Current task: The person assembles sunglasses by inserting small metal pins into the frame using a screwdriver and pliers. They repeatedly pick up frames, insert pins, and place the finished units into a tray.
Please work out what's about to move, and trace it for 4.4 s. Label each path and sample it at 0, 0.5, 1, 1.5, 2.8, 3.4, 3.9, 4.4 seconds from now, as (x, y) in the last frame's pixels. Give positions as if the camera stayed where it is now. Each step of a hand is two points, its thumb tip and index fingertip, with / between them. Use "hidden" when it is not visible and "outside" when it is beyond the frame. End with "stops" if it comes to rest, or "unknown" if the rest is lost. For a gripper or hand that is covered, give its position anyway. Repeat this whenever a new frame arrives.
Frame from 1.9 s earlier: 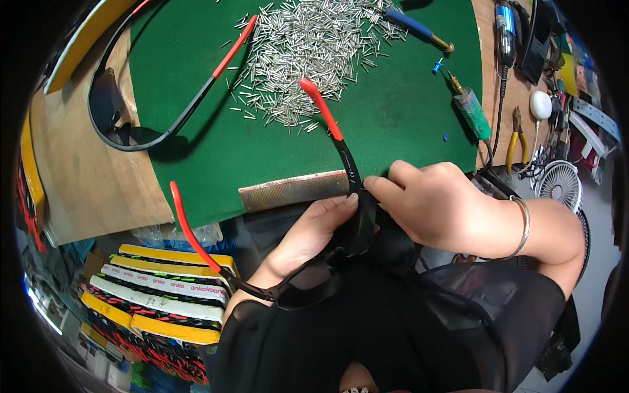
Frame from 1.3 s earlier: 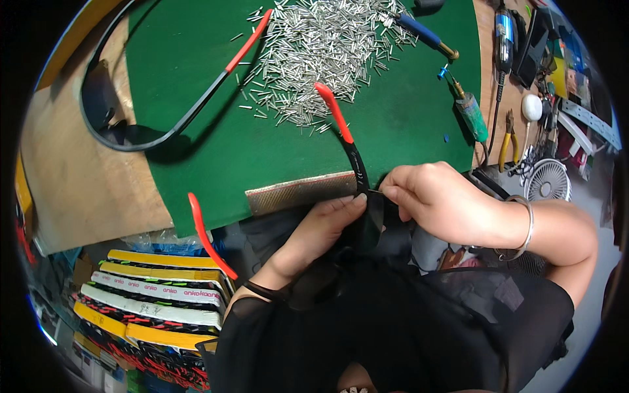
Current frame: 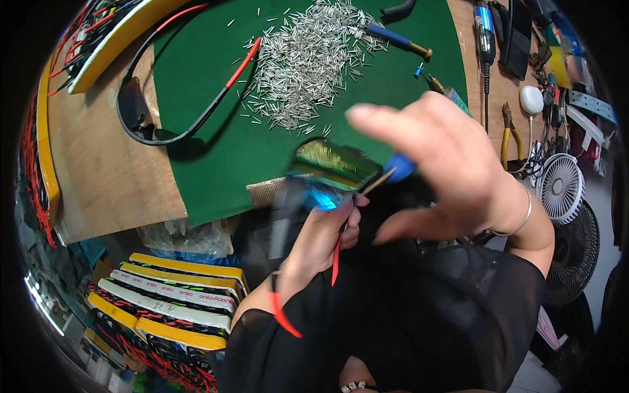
black sunglasses with red temple tips: (329, 177) (281, 181) (284, 182) (282, 191) (344, 188) (272, 134) (120, 148) (110, 136)
blue-handled screwdriver: (397, 169) (387, 186) (385, 188) (371, 185) hidden hidden (338, 37) (364, 45)
left hand: (347, 191)/(361, 201) (346, 190)/(360, 204) (348, 189)/(361, 203) (348, 186)/(358, 212) (359, 190)/(369, 201) (257, 163)/(244, 129) (115, 144)/(114, 133) (118, 116)/(131, 108)
right hand: (394, 170)/(376, 112) (393, 198)/(378, 180) (387, 199)/(374, 180) (389, 197)/(395, 194) (359, 177)/(351, 161) (315, 188)/(297, 179) (361, 49)/(340, 27) (193, 169)/(160, 130)

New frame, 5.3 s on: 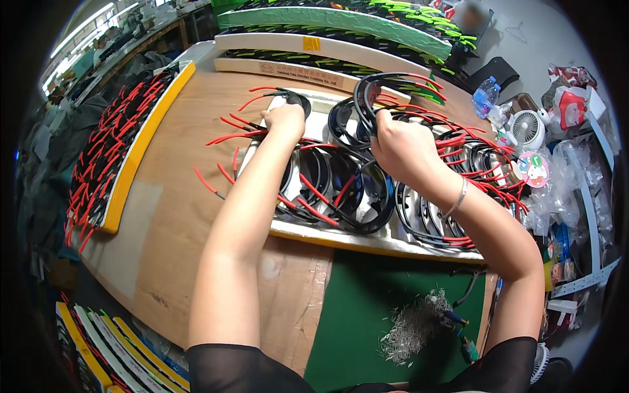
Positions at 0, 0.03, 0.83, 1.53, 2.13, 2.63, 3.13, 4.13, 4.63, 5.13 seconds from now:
black sunglasses with red temple tips: (366, 101) (363, 102) (314, 106) (362, 155) hidden hidden hidden hidden hidden hidden
black sunglasses with red temple tips: (372, 98) (370, 99) (322, 105) (375, 157) hidden hidden hidden hidden hidden hidden
black sunglasses with red temple tips: (298, 103) (299, 105) (176, 199) (335, 343) outside outside outside outside outside outside
black sunglasses with red temple tips: (292, 102) (293, 104) (170, 216) (332, 318) (340, 306) stops
blue-handled screwdriver: (447, 323) (447, 323) (447, 323) (447, 323) (447, 323) (447, 323) (447, 323) (437, 348) (422, 388) (413, 388)
left hand: (297, 124)/(292, 121) (295, 126)/(292, 124) (148, 251)/(153, 230) (306, 340)/(315, 340) outside (419, 374)/(421, 369) (418, 385)/(419, 378) (400, 387)/outside (403, 388)/outside (403, 388)/(412, 390)
right hand: (380, 141)/(389, 135) (374, 136)/(385, 129) (295, 125)/(319, 117) (437, 355)/(440, 333) (466, 388)/(460, 386) outside (439, 370)/(439, 366) (439, 353)/(443, 347) (423, 391)/(412, 388) outside/(427, 391)

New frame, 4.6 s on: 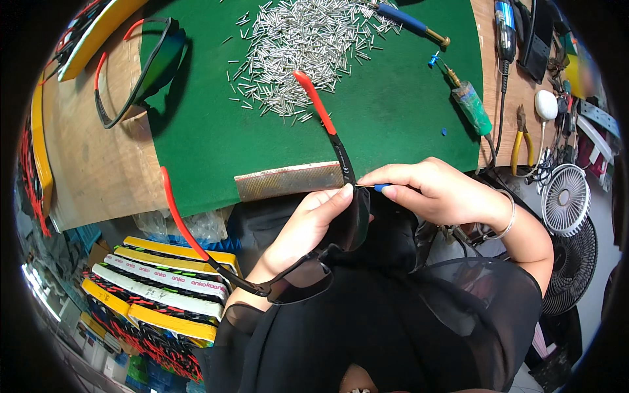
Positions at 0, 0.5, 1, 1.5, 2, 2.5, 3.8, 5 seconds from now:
black sunglasses with red temple tips: (324, 253) (322, 256) (327, 254) (331, 259) (353, 257) (354, 263) (270, 169) (304, 218)
blue-handled screwdriver: (383, 188) (361, 185) (365, 188) (383, 188) (384, 155) (378, 175) (388, 183) (388, 186)
left hand: (347, 185)/(367, 206) (350, 184)/(374, 189) (356, 189)/(374, 205) (354, 189)/(373, 204) (362, 193)/(370, 180) (370, 200)/(375, 195) (343, 181)/(360, 197) (350, 185)/(358, 214)
right hand: (389, 194)/(368, 184) (394, 200)/(394, 195) (399, 213)/(388, 191) (388, 199)/(396, 196) (369, 180)/(373, 173) (363, 202)/(370, 186) (389, 189)/(381, 178) (387, 199)/(398, 191)

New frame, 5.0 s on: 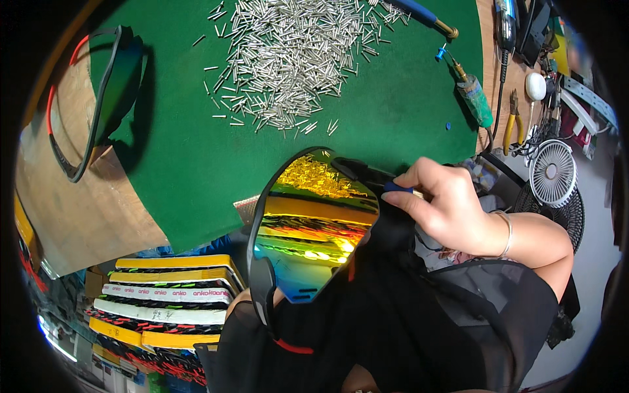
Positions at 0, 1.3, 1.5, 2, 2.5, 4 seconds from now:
black sunglasses with red temple tips: (310, 226) (406, 184) (356, 158) (332, 115) (112, 266) (85, 241)
black sunglasses with red temple tips: (116, 88) (116, 88) (116, 88) (116, 88) (117, 111) (314, 116)
blue-handled screwdriver: (397, 188) (421, 146) (387, 124) (252, 66) (131, 48) (384, 259)
left hand: (353, 185)/(363, 213) (371, 200)/(378, 204) (369, 188)/(376, 196) (302, 214)/(280, 150) (93, 271)/(89, 263) (353, 184)/(374, 184)
right hand: (395, 199)/(406, 190) (393, 189)/(383, 146) (383, 173)/(380, 166) (355, 184)/(350, 172) (143, 86)/(115, 56) (377, 234)/(373, 235)

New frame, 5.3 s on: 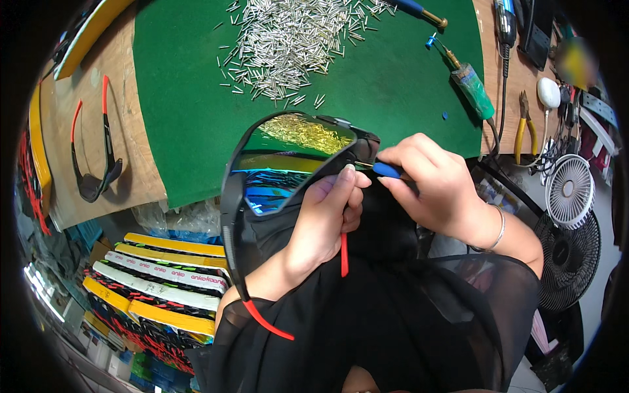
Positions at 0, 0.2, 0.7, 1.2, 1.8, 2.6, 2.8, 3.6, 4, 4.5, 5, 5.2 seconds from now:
black sunglasses with red temple tips: (285, 162) (275, 166) (287, 174) (291, 176) (295, 155) (289, 152) (290, 152) (294, 155) stops
blue-handled screwdriver: (387, 170) (385, 171) (379, 167) (388, 168) (388, 168) (377, 161) (389, 167) (379, 163) (383, 164) (390, 166) (391, 167) (383, 165)
right hand: (391, 174)/(387, 158) (389, 175)/(398, 168) (380, 175)/(400, 176) (383, 174)/(401, 167) (379, 179)/(402, 166) (382, 169)/(403, 159) (382, 177)/(403, 163) (386, 175)/(401, 161) (385, 177)/(402, 162) (387, 175)/(405, 164) (387, 182)/(403, 158) (389, 181)/(404, 159)

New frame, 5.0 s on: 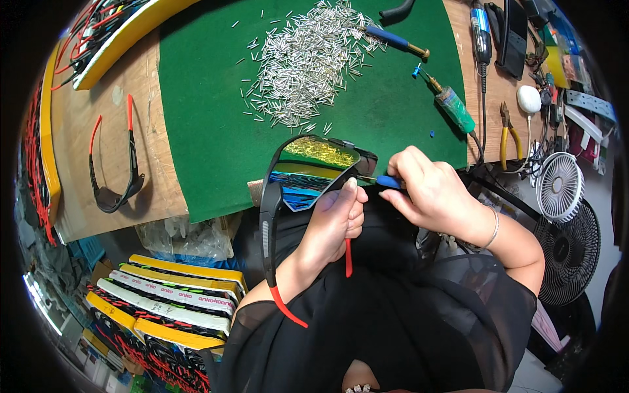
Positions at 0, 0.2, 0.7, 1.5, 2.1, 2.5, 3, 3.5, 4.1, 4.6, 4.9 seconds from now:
black sunglasses with red temple tips: (307, 171) (306, 171) (307, 170) (312, 169) (308, 162) (304, 162) (317, 161) (340, 194) (289, 165) (251, 124) (259, 170)
blue-handled screwdriver: (389, 182) (382, 180) (390, 182) (390, 182) (384, 180) (389, 182) (393, 186) (428, 154) (390, 61) (383, 56) (383, 56)
right hand: (386, 194)/(399, 173) (388, 194)/(400, 174) (385, 190)/(401, 179) (389, 193)/(399, 172) (391, 190)/(404, 177) (387, 188)/(404, 177) (386, 191)/(402, 179) (402, 189)/(410, 154) (387, 87)/(390, 56) (497, 137)/(509, 144) (495, 155)/(502, 162)

